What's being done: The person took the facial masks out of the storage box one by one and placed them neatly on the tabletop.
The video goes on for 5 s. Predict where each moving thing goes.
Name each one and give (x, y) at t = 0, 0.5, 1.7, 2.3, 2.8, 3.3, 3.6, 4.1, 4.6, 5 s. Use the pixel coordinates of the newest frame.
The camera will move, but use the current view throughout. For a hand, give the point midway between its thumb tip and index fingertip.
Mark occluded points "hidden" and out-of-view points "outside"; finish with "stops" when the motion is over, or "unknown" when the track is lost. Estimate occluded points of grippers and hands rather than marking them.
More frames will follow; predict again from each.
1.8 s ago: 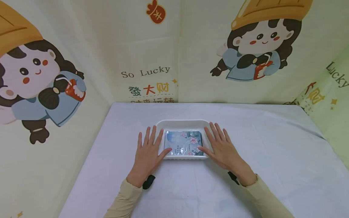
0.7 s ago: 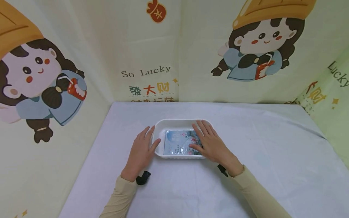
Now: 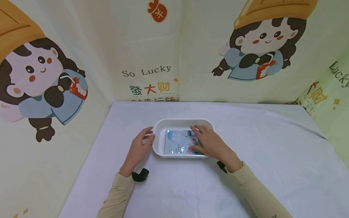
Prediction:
blue facial mask packet with pink flowers: (183, 142) (183, 142) (183, 142) (184, 143) (184, 143) (184, 142) (184, 142) (186, 142) (190, 140) (193, 136)
right hand: (190, 139) (190, 138) (189, 140) (192, 137) (191, 135) (190, 134) (190, 134) (192, 131) (196, 128) (200, 125)

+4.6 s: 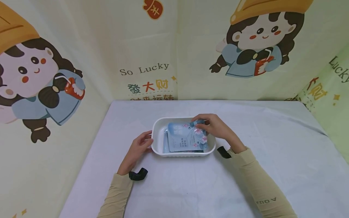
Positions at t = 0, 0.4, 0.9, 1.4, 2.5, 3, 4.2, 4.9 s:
blue facial mask packet with pink flowers: (188, 137) (191, 133) (198, 128) (205, 127) (218, 124) (223, 120) (235, 118) (227, 122)
right hand: (194, 126) (198, 122) (206, 118) (214, 116) (227, 112) (234, 110) (246, 107) (236, 111)

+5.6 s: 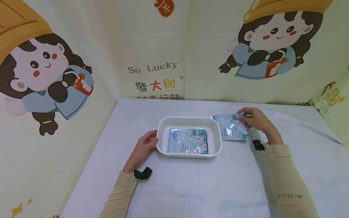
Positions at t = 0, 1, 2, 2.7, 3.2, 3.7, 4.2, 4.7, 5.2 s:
right hand: (239, 117) (242, 119) (233, 117) (222, 120) (215, 123) (208, 126) (200, 131) (195, 133) (194, 134)

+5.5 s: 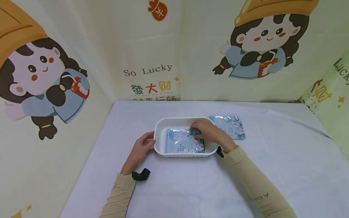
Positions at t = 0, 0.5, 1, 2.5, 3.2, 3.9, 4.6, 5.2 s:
blue facial mask packet with pink flowers: (185, 141) (185, 141) (185, 141) (188, 140) (192, 138) (199, 131) (209, 127) (220, 126)
right hand: (192, 135) (192, 136) (192, 135) (194, 131) (200, 127) (208, 121) (220, 117) (228, 115)

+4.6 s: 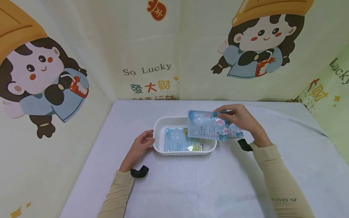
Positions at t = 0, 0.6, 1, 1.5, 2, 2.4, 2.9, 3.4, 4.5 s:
blue facial mask packet with pink flowers: (208, 125) (219, 124) (222, 124) (229, 123) (236, 122) (240, 121) (245, 120) (250, 122) (257, 123)
right hand: (218, 116) (226, 114) (232, 113) (240, 111) (247, 110) (251, 110) (257, 109) (261, 110) (266, 112)

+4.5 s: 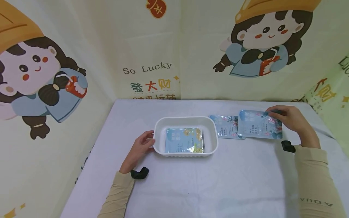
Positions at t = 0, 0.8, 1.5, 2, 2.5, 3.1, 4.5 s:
right hand: (270, 113) (270, 116) (269, 117) (269, 120) (267, 119) (255, 118) (224, 122)

